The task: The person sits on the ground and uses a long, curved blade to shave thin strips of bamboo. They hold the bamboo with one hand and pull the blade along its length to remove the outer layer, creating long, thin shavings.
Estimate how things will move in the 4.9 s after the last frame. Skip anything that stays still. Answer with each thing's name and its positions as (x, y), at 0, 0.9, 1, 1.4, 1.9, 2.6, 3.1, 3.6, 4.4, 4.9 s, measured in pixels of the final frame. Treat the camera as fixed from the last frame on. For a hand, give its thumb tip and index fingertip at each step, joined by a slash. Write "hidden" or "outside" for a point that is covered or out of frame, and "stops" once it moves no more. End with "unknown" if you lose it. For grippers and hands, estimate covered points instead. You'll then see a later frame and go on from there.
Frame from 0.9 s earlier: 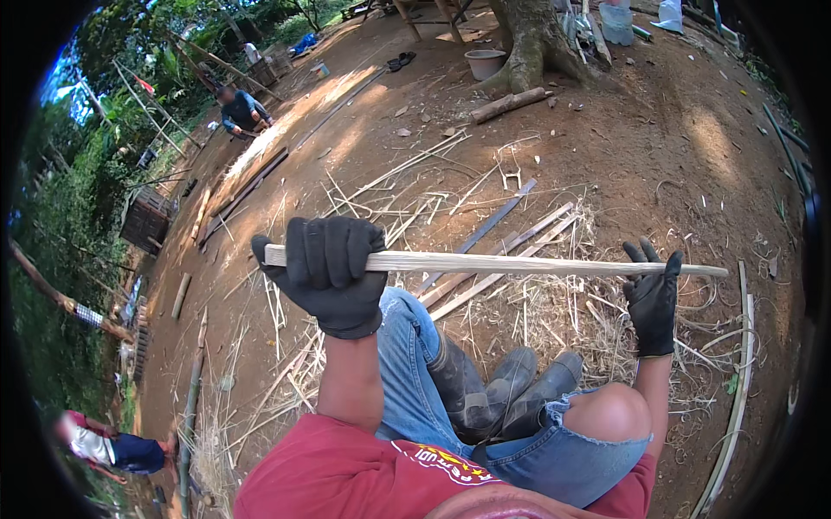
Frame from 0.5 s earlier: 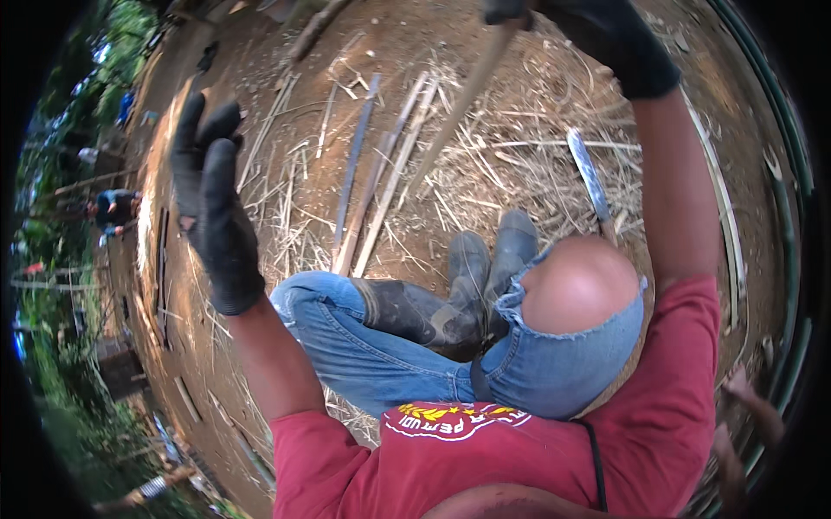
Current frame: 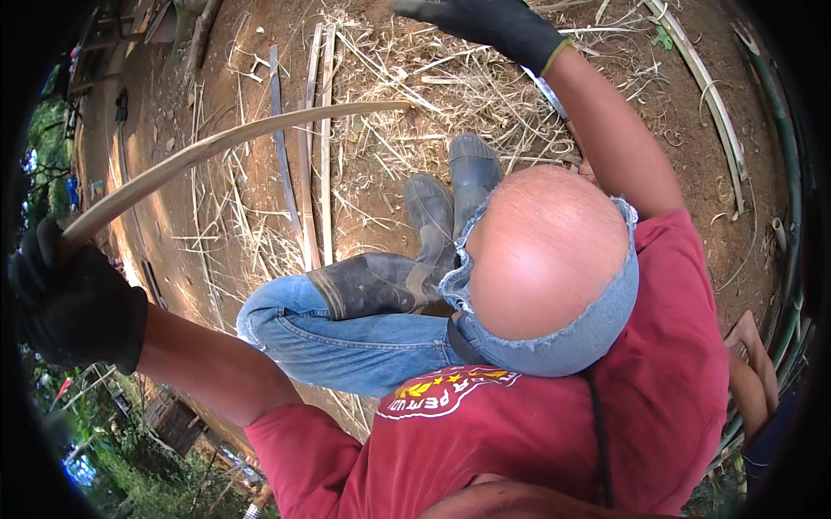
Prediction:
long pale bamboo strip: (231, 136) (262, 122) (317, 108) (452, 141) (503, 187) (511, 173) (518, 172) (529, 173) (543, 190) (536, 193)
machete with curved wooden handle: (553, 100) (663, 93) (692, 118) (612, 115) (553, 130) (563, 130) (573, 134) (598, 142) (604, 140) (605, 143)
right hand: (408, 34)/outside (654, 113)/(649, 109) (678, 134)/(674, 127) (605, 163)/(607, 151) (572, 185)/(579, 158) (583, 178)/(586, 158) (591, 181)/(593, 167) (610, 179)/(611, 169) stops

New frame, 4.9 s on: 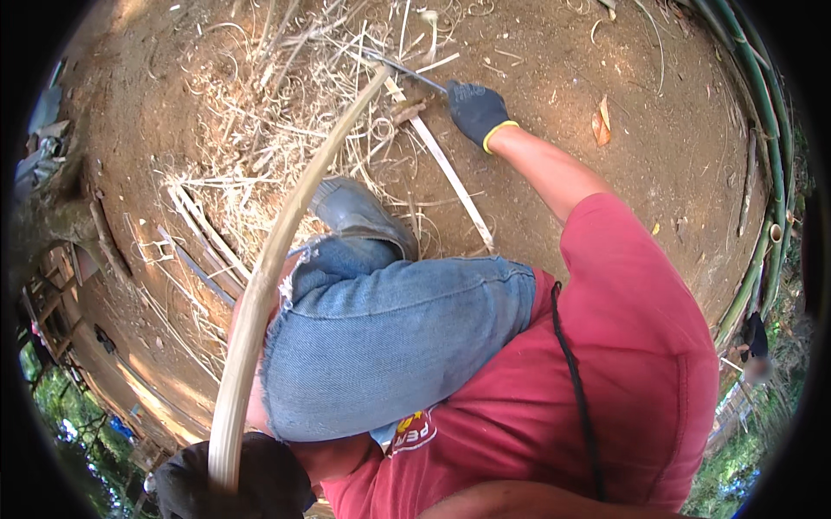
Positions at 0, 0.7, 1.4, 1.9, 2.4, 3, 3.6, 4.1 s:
long pale bamboo strip: (274, 257) hidden hidden hidden hidden (281, 236) (284, 222) (267, 256)
machete with curved wooden handle: (422, 79) (287, 254) (345, 176) (332, 192) (417, 85) (400, 92) (390, 105) (422, 84)
right hand: (456, 105)/(451, 97) (386, 258)/(365, 227) (423, 210)/(413, 175) (421, 188)/(402, 165) (453, 110)/(447, 100) (441, 113)/(435, 102) (446, 127)/(438, 120) (458, 106)/(454, 105)

